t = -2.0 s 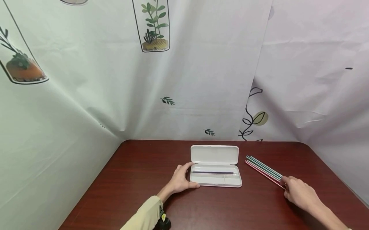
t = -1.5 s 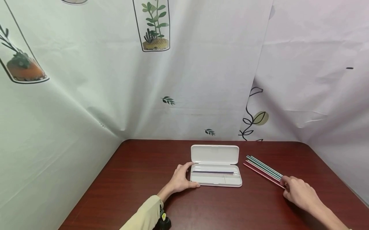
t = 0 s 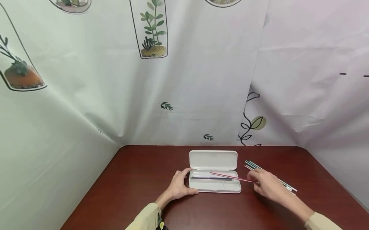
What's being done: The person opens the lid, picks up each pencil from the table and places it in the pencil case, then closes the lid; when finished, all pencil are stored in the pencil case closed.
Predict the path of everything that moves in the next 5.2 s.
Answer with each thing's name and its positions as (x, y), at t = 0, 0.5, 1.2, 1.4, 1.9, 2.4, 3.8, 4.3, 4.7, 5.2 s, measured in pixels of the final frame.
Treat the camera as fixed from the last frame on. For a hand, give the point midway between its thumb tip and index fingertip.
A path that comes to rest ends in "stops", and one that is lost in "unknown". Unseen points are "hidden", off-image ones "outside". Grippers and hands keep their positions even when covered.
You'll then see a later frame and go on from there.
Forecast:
pink pencil: (234, 178) (223, 178) (215, 178) stops
right hand: (252, 185) (241, 183) (232, 182) (231, 182) (232, 182) (262, 184) (284, 193) stops

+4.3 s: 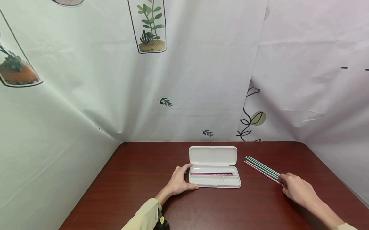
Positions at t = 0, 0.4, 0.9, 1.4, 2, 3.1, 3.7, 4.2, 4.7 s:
pink pencil: (268, 176) (266, 176) (265, 175) (260, 175) (242, 173) (219, 173) (215, 171) stops
right hand: (283, 189) (282, 188) (281, 187) (277, 188) (260, 183) (235, 177) (230, 174) (229, 174) (250, 175)

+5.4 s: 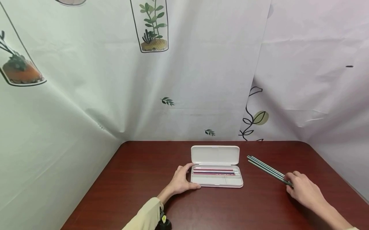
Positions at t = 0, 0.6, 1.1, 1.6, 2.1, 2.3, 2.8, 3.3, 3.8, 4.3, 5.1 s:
teal striped pencil: (272, 174) (272, 174) (272, 174) (267, 173) (246, 171) (240, 169) (229, 168) (219, 169) (216, 169) (215, 170) (215, 173)
right hand: (287, 186) (287, 187) (289, 189) (285, 188) (265, 180) (258, 177) (247, 175) (238, 174) (232, 174) (230, 174) (273, 178)

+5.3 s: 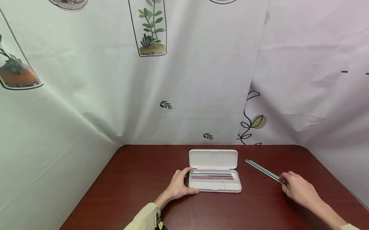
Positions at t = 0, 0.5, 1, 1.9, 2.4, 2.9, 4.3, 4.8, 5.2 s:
teal striped pencil: (269, 175) (269, 175) (268, 176) (268, 175) (265, 175) (252, 177) (221, 174) (215, 175) (213, 175)
right hand: (282, 186) (283, 188) (281, 189) (282, 187) (283, 189) (271, 188) (240, 178) (234, 178) (230, 177)

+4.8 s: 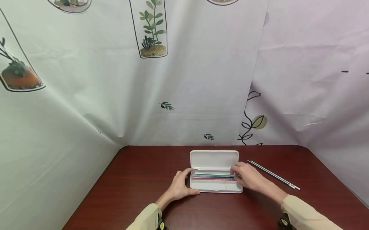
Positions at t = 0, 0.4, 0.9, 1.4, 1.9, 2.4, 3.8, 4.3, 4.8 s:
right hand: (235, 178) (231, 178) (232, 178) (258, 179) (283, 184) (286, 185) (282, 186) (283, 189) (281, 192)

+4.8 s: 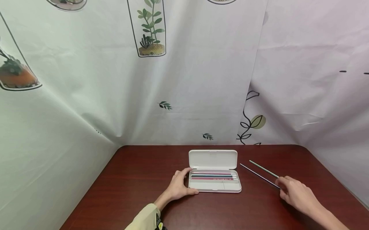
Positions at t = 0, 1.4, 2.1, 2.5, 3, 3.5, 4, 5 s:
dark blue pencil: (264, 178) (235, 176) (218, 176) (214, 175) stops
right hand: (279, 191) (252, 184) (236, 180) (231, 179) (229, 177) (262, 178) (285, 183) (286, 185)

